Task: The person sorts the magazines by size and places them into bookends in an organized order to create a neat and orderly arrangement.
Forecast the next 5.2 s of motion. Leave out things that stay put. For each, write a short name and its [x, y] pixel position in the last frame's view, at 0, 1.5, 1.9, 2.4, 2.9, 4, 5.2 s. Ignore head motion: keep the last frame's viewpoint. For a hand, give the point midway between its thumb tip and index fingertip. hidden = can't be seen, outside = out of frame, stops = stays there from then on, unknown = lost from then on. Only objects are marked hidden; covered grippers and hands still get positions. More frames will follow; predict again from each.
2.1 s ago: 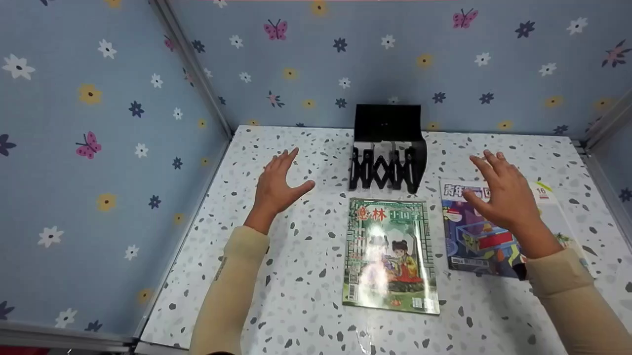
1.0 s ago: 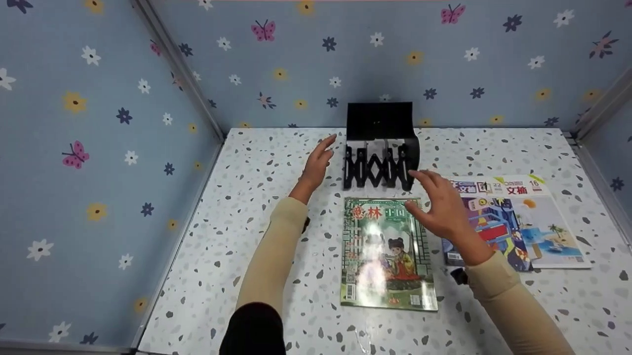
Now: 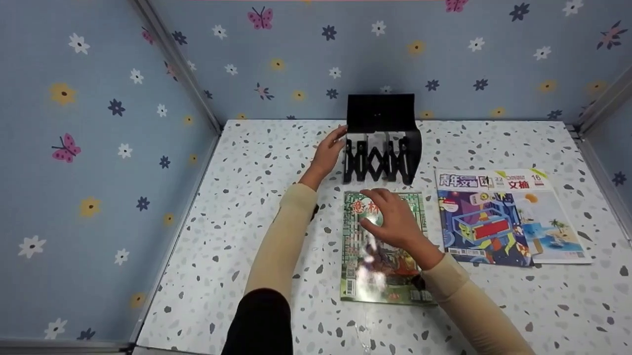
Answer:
right hand: [352, 201] [328, 224] stops

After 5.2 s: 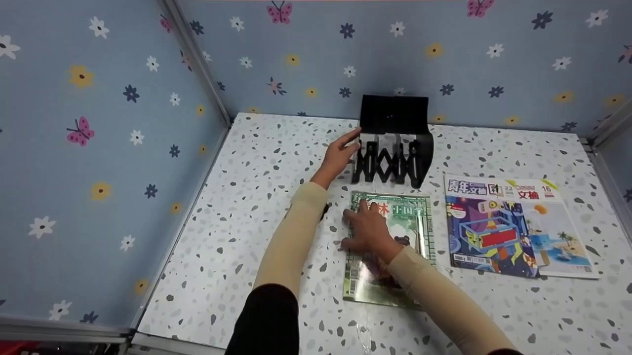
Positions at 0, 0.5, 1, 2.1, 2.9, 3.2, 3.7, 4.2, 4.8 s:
right hand: [337, 225] [337, 224] [338, 225] [339, 237] [340, 239] [340, 239] [340, 238] [342, 236] [348, 228]

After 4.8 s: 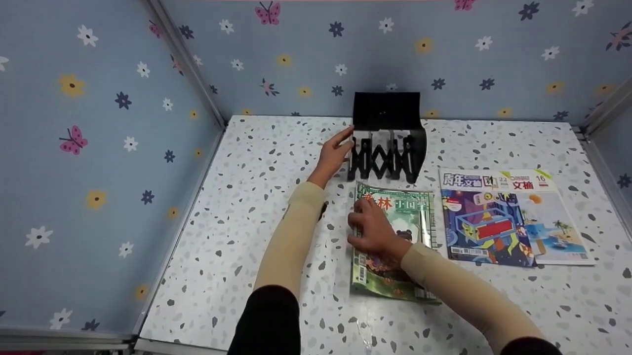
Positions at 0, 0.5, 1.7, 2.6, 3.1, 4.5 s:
right hand: [345, 225] [344, 214] [344, 218] [347, 209] [350, 207] [357, 205]

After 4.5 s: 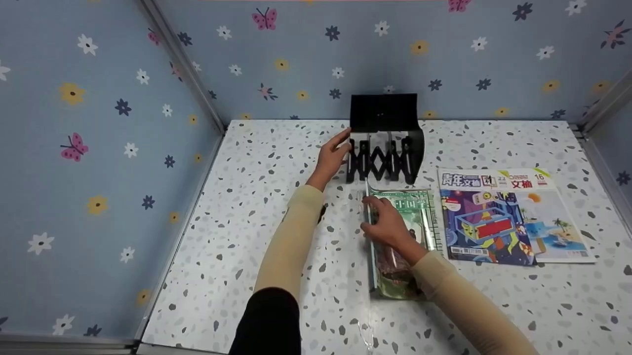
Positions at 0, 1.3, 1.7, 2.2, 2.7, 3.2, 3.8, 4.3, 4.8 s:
green illustrated magazine: [398, 244] [401, 243] [402, 243] [406, 243] [409, 242] [408, 237] [404, 229] [401, 222] [399, 213]
right hand: [356, 207] [362, 201] [363, 200] [370, 198] [378, 199] [385, 196] [390, 191] [394, 187] [396, 182]

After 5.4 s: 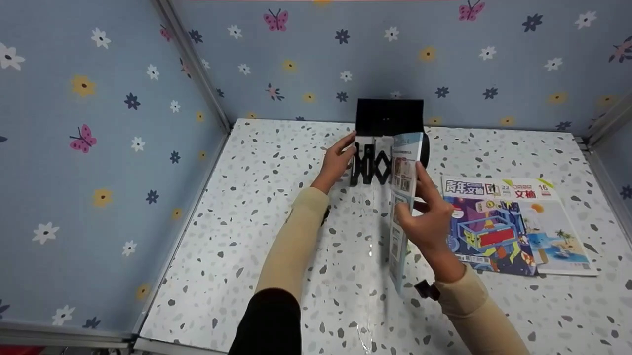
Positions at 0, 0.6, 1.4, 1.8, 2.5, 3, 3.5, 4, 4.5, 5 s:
green illustrated magazine: [403, 206] [404, 194] [405, 175] [406, 162] [406, 144] [404, 128] [399, 108] [393, 97] [386, 96] [384, 100]
right hand: [405, 179] [407, 170] [413, 156] [413, 147] [413, 133] [411, 122] [404, 110] [396, 107] [387, 108] [384, 108]

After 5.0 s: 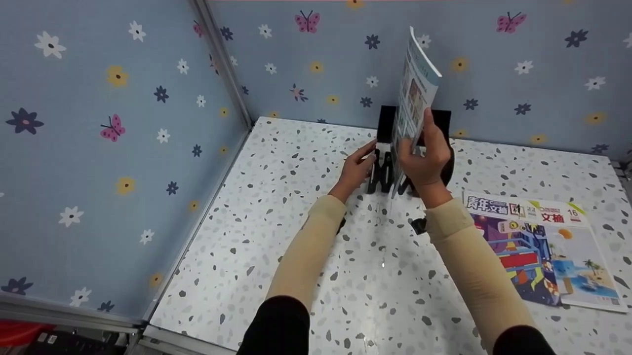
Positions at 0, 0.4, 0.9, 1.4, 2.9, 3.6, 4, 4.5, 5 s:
green illustrated magazine: [413, 110] [414, 115] [410, 120] [409, 124] [395, 138] [397, 138] [401, 135] [406, 126] [398, 128]
right hand: [412, 118] [413, 120] [408, 124] [404, 129] [399, 142] [404, 140] [406, 136] [408, 130] [400, 138]

